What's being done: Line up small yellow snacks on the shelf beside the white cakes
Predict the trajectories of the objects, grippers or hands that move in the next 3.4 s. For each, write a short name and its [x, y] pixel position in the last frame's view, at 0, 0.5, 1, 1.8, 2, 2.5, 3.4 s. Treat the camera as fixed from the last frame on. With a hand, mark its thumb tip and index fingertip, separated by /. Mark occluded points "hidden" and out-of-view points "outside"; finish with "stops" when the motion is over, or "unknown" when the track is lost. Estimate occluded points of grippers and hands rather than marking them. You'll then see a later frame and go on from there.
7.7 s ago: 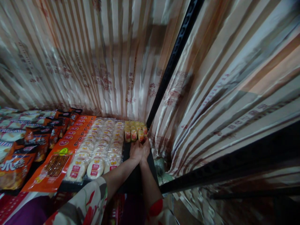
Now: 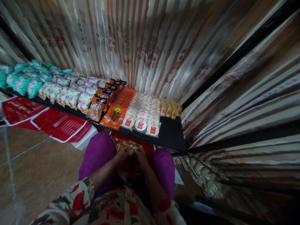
small yellow snack pack with red label: [131, 151] [133, 152] [135, 149] [142, 148] [146, 148] [158, 146] [177, 139]
left hand: [129, 153]/[131, 150] [135, 157]/[134, 150] [134, 151]/[134, 149] [141, 140]/[139, 147] [147, 139]/[144, 146] [159, 138]/[158, 143] [181, 134]/[175, 136]
right hand: [134, 150]/[135, 148] [137, 149]/[137, 146] [139, 146]/[139, 150] [147, 147]/[149, 153] [151, 148]/[150, 154] [163, 147]/[161, 143] [176, 141]/[177, 137]

